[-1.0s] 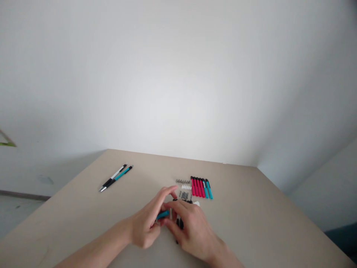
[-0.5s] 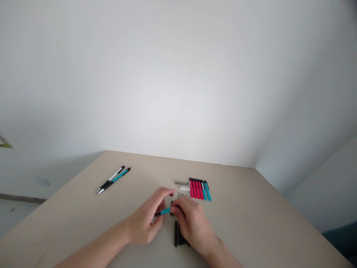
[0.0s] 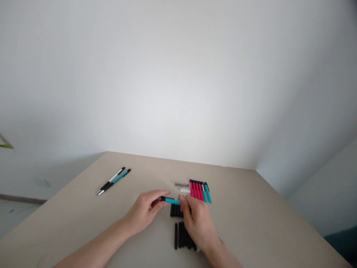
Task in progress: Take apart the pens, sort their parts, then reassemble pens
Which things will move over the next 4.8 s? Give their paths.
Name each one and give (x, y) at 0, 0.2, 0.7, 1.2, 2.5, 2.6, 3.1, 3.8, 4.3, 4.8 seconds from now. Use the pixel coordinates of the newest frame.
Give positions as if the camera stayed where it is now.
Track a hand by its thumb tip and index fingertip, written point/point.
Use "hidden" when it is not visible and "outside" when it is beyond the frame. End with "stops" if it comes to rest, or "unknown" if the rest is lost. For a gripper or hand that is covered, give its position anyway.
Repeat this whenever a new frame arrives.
teal pen barrel with black clip: (171, 200) (174, 198) (173, 200) (172, 201) (168, 201) (168, 200) (160, 203) (165, 225) (164, 209) (166, 215)
left hand: (165, 202)/(169, 195) (164, 196)/(163, 200) (163, 196)/(159, 207) (163, 197)/(156, 209) (166, 201)/(168, 200) (164, 198)/(166, 197) (162, 194)/(160, 201) (172, 213)/(166, 219) (166, 197)/(173, 196) (171, 204)/(177, 202)
right hand: (182, 198)/(185, 213) (184, 196)/(188, 212) (184, 196)/(187, 212) (182, 196)/(184, 213) (171, 210)/(170, 218) (173, 209)/(170, 216) (196, 186)/(193, 188) (191, 185)/(189, 186) (182, 190)/(180, 192) (182, 189)/(180, 189)

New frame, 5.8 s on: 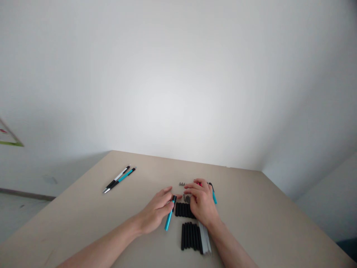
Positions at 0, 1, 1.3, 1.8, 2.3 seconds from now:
teal pen barrel with black clip: (170, 214) (170, 212) (170, 200) (195, 181) (219, 190)
left hand: (175, 202)/(180, 199) (175, 201)/(180, 194) (173, 195)/(172, 201) (173, 198)/(175, 190) (169, 194)/(171, 192)
right hand: (195, 196)/(184, 195) (195, 196)/(183, 189) (189, 191)/(184, 189) (197, 184)/(194, 187) (221, 192)/(220, 195)

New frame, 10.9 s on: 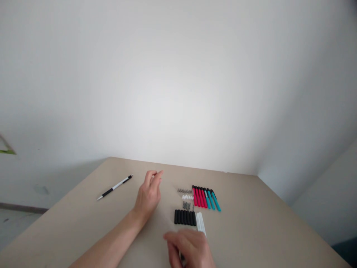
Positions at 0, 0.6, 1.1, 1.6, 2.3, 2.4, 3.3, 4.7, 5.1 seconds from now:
teal pen with black grip: hidden (167, 207) (172, 194) (174, 193) (171, 192) (171, 192) (171, 196) (173, 203) (173, 212)
left hand: (156, 181)/(162, 173) (167, 182)/(167, 181) (171, 191)/(169, 188) (173, 190)/(170, 188) (177, 198)/(173, 193) (177, 197)/(174, 193) (167, 187)/(169, 190) (168, 189)/(169, 194) (170, 192)/(170, 190)

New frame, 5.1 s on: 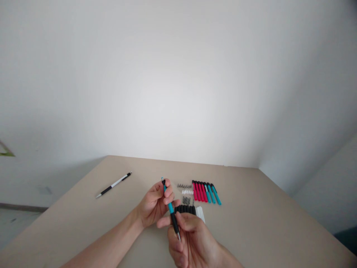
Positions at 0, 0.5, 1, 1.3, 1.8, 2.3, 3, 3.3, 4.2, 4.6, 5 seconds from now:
teal pen with black grip: (171, 208) (172, 211) (174, 209) (177, 207) (174, 218) (171, 218) (175, 192) (166, 190) (166, 192) stops
left hand: (167, 188)/(168, 187) (167, 185)/(161, 193) (166, 183)/(163, 193) (168, 182)/(167, 191) (163, 183)/(160, 197) (163, 182)/(162, 197) (178, 193)/(176, 191) (165, 186)/(165, 189) (164, 185)/(162, 191) (170, 191)/(170, 192) (174, 194)/(170, 205)
right hand: (177, 212)/(162, 227) (176, 217)/(172, 230) (174, 211)/(180, 227) (177, 209)/(181, 227) (177, 221)/(182, 236) (167, 221)/(170, 236) (187, 196)/(187, 210) (191, 196)/(187, 208) (191, 228)/(182, 230) (183, 203)/(185, 221) (181, 206)/(185, 223)

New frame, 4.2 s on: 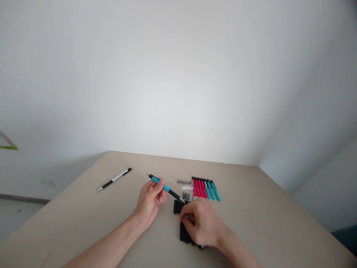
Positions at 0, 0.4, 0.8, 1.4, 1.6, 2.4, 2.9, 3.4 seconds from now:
left hand: (164, 180)/(162, 186) (170, 187)/(170, 187) (174, 189)/(170, 200) (178, 194)/(170, 206) (176, 193)/(170, 202) (179, 195)/(178, 198) (179, 193)/(177, 196) (176, 190)/(176, 191)
right hand: (190, 222)/(181, 224) (183, 198)/(185, 216) (181, 201)/(184, 217) (178, 201)/(181, 218) (178, 203)/(182, 220) (180, 200)/(181, 216) (180, 197)/(181, 209) (180, 196)/(181, 199)

